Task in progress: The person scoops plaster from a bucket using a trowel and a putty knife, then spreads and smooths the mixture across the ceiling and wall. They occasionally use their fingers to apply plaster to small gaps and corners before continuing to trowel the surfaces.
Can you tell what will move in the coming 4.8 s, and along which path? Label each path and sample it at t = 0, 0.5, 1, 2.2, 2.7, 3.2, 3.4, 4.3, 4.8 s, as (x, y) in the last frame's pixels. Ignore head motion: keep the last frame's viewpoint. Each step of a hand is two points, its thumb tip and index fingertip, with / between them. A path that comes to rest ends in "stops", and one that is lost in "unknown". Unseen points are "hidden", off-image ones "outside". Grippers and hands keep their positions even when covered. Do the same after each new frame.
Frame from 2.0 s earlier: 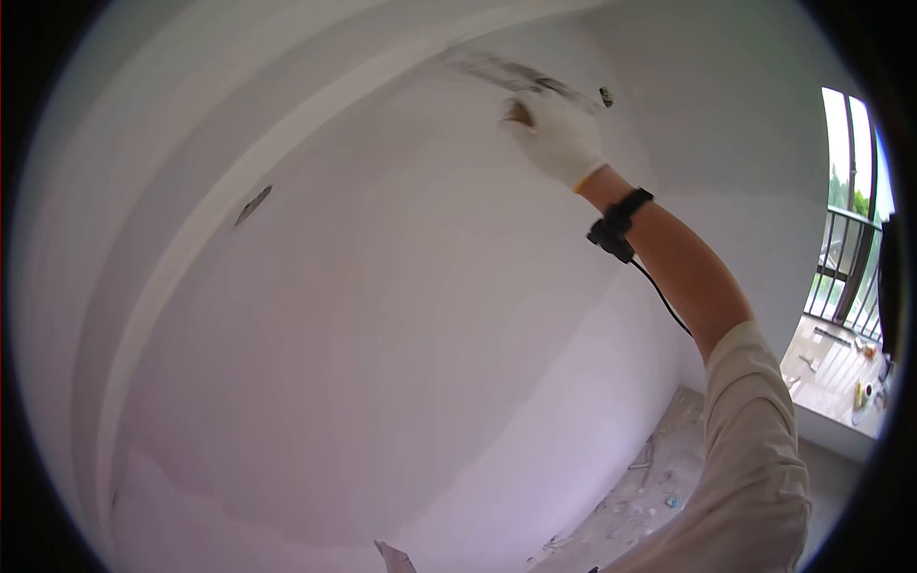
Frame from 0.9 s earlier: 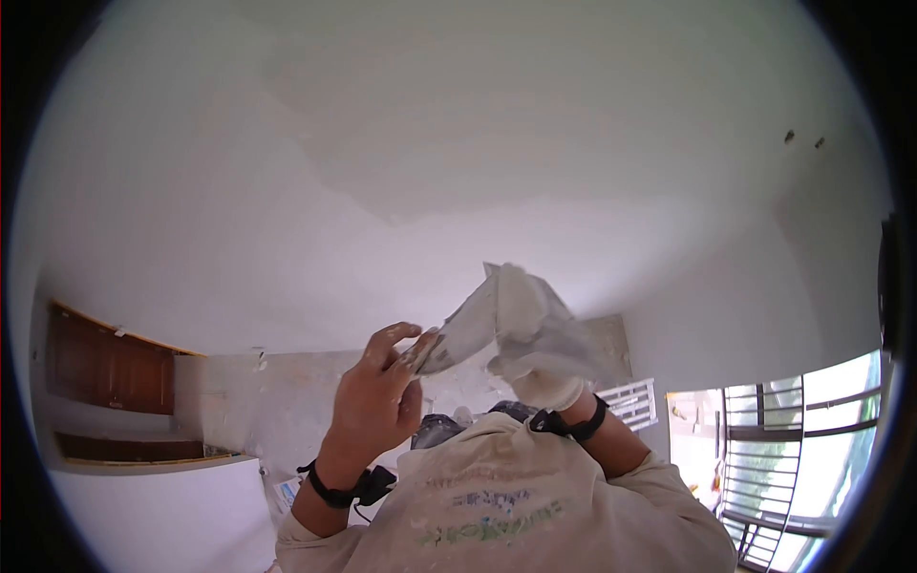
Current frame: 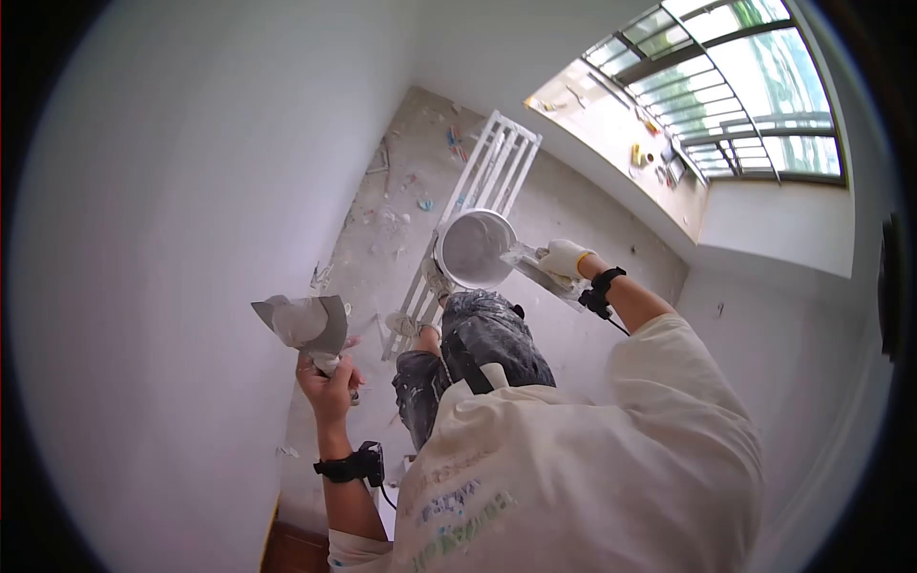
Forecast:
rectangular plastering trowel: (545, 276) (495, 260) (461, 272) (469, 267) (489, 256) (494, 267) (489, 266) (339, 434) (252, 445)
wide putty knife with yellow handle: (309, 332) (390, 279) (423, 258) (438, 275) (411, 249) (452, 259) (448, 287) (334, 572) (330, 529)
left hand: (349, 355)/(338, 336) (407, 287)/(398, 282) (440, 270)/(431, 260) (443, 285)/(439, 270) (412, 264)/(408, 254) (433, 283)/(431, 264) (424, 328)/(419, 301) (381, 566)/(363, 565) (374, 521)/(358, 522)
right hand: (540, 261)/(545, 263) (489, 248)/(498, 244) (464, 251)/(466, 253) (470, 260)/(473, 263) (498, 253)/(497, 251) (523, 259)/(515, 256) (517, 266)/(507, 263) (379, 427)/(363, 418) (304, 434)/(297, 434)

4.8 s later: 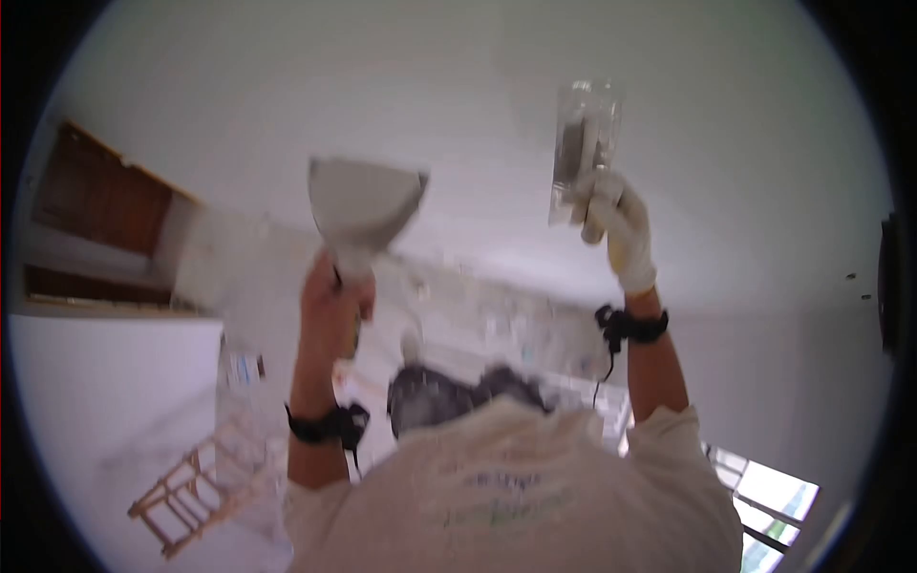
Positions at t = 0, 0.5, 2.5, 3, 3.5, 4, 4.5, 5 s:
rectangular plastering trowel: (585, 155) (425, 331) hidden hidden hidden outside (579, 52) (604, 503)
wide putty knife with yellow handle: (362, 218) (269, 260) (254, 332) (225, 306) (233, 334) (225, 305) (289, 311) (612, 414)
left hand: (370, 294)/(369, 267) (292, 351)/(287, 319) (276, 364)/(272, 362) (250, 337)/(245, 336) (258, 362)/(253, 360) (249, 336)/(244, 336) (278, 348)/(286, 342) (563, 431)/(580, 421)
right hand: (593, 219)/(581, 210) (430, 378)/(415, 346) unknown

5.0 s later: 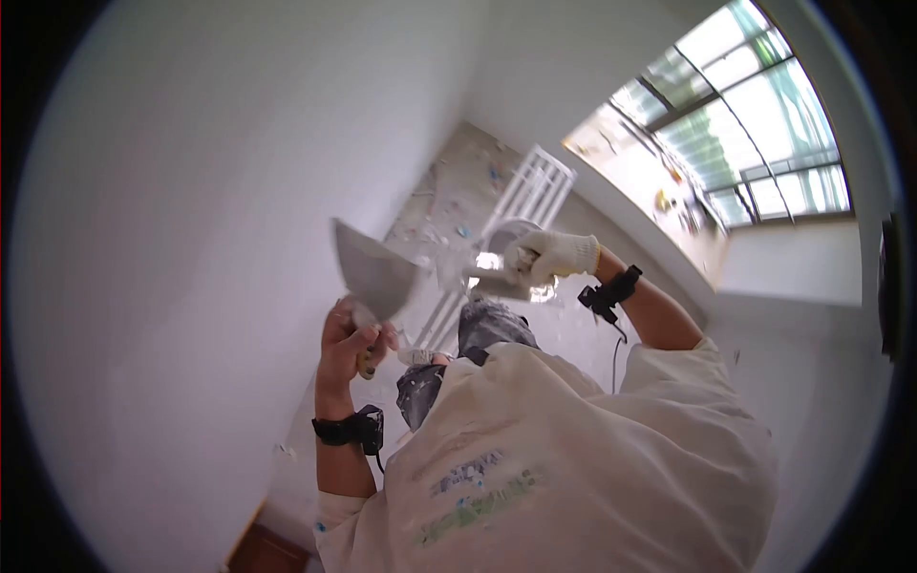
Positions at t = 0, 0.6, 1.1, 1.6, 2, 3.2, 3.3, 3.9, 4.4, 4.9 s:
rectangular plastering trowel: (509, 279) (524, 263) (492, 273) (492, 289) (515, 262) (466, 152) (403, 171) (244, 415) (139, 461) (91, 361)
wide putty knife with yellow handle: (375, 284) (430, 243) (463, 258) (469, 271) (453, 246) (318, 264) (279, 297) (241, 454) (404, 470) (411, 491)
left hand: (367, 344)/(371, 319) (447, 261)/(442, 257) (478, 273)/(471, 264) (481, 283)/(473, 274) (461, 257)/(454, 254) (355, 321)/(340, 295) (322, 347)/(306, 326) (280, 493)/(233, 473) (429, 469)/(426, 470) (438, 487)/(431, 490)
right hand: (524, 294)/(511, 291) (525, 262)/(529, 266) (497, 258)/(498, 260) (496, 280)/(497, 284) (514, 250)/(520, 258) (490, 185)/(477, 171) (444, 208)/(427, 196) (268, 420)/(234, 424) (174, 486)/(166, 476) (121, 399)/(117, 385)

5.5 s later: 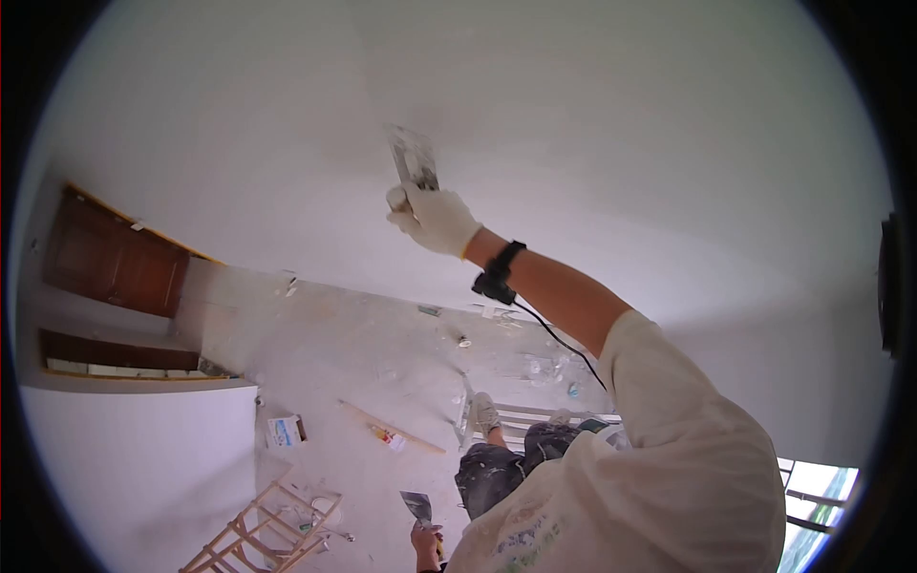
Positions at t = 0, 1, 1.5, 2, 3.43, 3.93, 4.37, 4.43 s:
rectangular plastering trowel: (414, 169) (683, 303) (683, 374) (710, 369) hidden hidden (656, 216) (662, 245)
wide putty knife with yellow handle: (418, 509) (502, 439) (639, 381) (655, 414) hidden hidden hidden (450, 488)
left hand: (439, 529)/(430, 521) (488, 470)/(492, 463) (613, 427)/(617, 408) (625, 448)/(664, 416) unknown
right hand: (400, 217)/(406, 203) (707, 337)/(701, 331) (699, 397)/(700, 393) (712, 381)/(715, 370) unknown

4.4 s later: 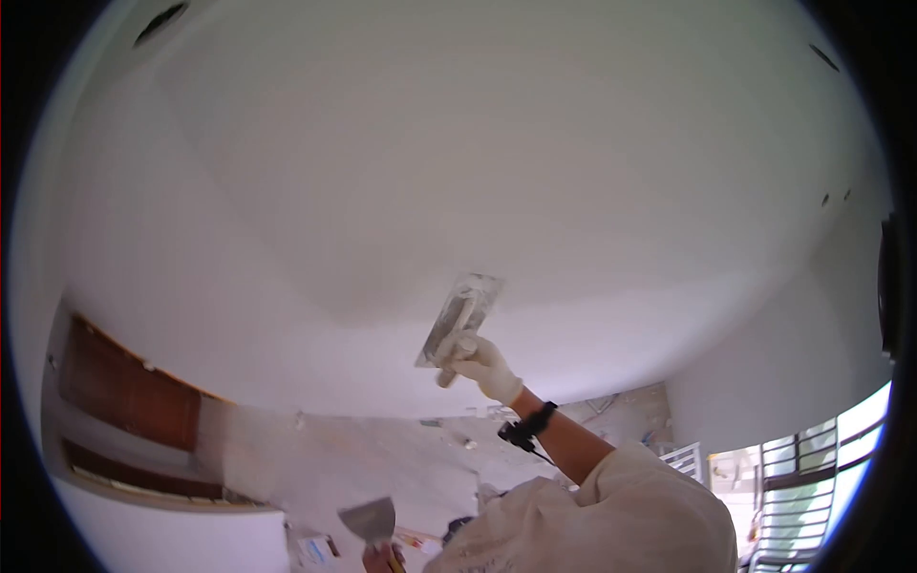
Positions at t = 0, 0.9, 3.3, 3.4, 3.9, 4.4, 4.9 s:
rectangular plastering trowel: (458, 322) (622, 512) hidden hidden hidden hidden (531, 387)
wide putty knife with yellow handle: (371, 524) (534, 486) hidden hidden hidden hidden (514, 482)
left hand: (393, 537)/(397, 535) (495, 509)/(519, 497) unknown
right hand: (454, 352)/(448, 341) (626, 473)/(626, 470) unknown

